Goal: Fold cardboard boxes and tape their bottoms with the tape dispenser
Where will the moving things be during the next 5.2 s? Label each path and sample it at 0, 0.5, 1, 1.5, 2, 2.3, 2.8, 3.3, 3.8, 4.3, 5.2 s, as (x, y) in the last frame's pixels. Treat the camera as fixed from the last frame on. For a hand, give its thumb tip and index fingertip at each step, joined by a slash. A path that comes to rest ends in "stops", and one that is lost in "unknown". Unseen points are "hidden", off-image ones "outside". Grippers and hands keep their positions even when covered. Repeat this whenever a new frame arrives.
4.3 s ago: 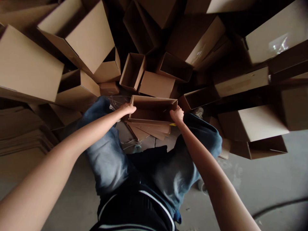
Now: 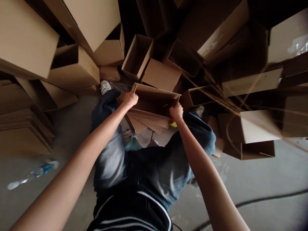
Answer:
left hand: (134, 95)/(132, 97) (147, 100)/(129, 92) (146, 100)/(129, 92) (146, 102)/(131, 90) (150, 100)/(138, 90) (152, 116)/(140, 102) (153, 114)/(141, 107) (151, 115)/(142, 111) (148, 108)/(142, 104) (147, 113)/(143, 104) (148, 111)/(146, 113)
right hand: (173, 108)/(172, 104) (172, 107)/(171, 101) (170, 109)/(173, 102) (159, 107)/(175, 100) (154, 107)/(175, 99) (157, 103)/(174, 100) (159, 105)/(163, 107) (152, 105)/(159, 112) (159, 109)/(159, 109) (158, 115)/(159, 115) (155, 114)/(159, 114)

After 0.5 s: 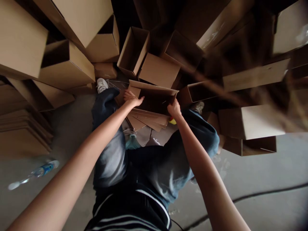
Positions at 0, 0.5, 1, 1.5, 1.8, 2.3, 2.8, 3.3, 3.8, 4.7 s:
left hand: (143, 97)/(125, 90) (143, 97)/(125, 90) (143, 99)/(126, 88) (146, 97)/(134, 87) (149, 114)/(136, 100) (149, 111)/(137, 105) (148, 113)/(138, 109) (144, 106)/(138, 102) (144, 111)/(139, 102) (144, 109)/(143, 111)
right hand: (169, 104)/(168, 97) (167, 106)/(170, 98) (157, 104)/(173, 96) (151, 105)/(172, 95) (154, 100)/(172, 96) (155, 103)/(160, 104) (148, 103)/(156, 110) (156, 106)/(156, 106) (155, 112)/(156, 112) (152, 112)/(156, 112)

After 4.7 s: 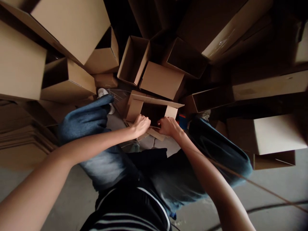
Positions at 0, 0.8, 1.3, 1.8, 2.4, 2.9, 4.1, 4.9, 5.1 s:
left hand: (147, 125)/(145, 126) (151, 125)/(148, 122) (156, 122)/(151, 122) (155, 117)/(150, 118) (155, 112)/(150, 114) (155, 110)/(149, 112) (151, 125)/(152, 110) (155, 126)/(157, 111) (155, 125)/(157, 111)
right hand: (155, 127)/(159, 126) (157, 125)/(160, 123) (157, 124)/(159, 121) (155, 124)/(156, 121) (151, 119)/(156, 118) (149, 117)/(155, 116) (151, 113)/(154, 115) (165, 90)/(163, 91) (171, 87)/(170, 92)

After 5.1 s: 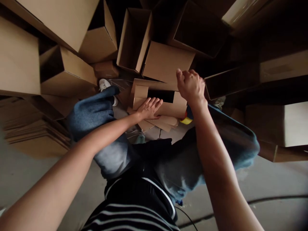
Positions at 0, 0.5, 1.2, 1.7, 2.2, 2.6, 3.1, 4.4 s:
left hand: (160, 116)/(162, 100) (161, 116)/(163, 100) (160, 116)/(163, 100) (160, 114)/(163, 98) (160, 113)/(168, 100) (163, 112)/(171, 94) (164, 110)/(170, 92) (163, 113)/(169, 96)
right hand: (178, 70)/(177, 76) (175, 78)/(177, 86) (175, 82)/(176, 91) (173, 92)/(169, 86) (174, 92)/(170, 86) (175, 90)/(171, 85) (176, 87)/(171, 84) (173, 89)/(169, 83)

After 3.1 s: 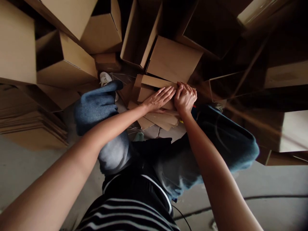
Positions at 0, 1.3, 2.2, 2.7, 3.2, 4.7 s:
right hand: (181, 87)/(176, 83) (177, 88)/(174, 82) (177, 89)/(180, 75) (176, 89)/(175, 79) (178, 88)/(173, 85) (179, 87)/(174, 84)

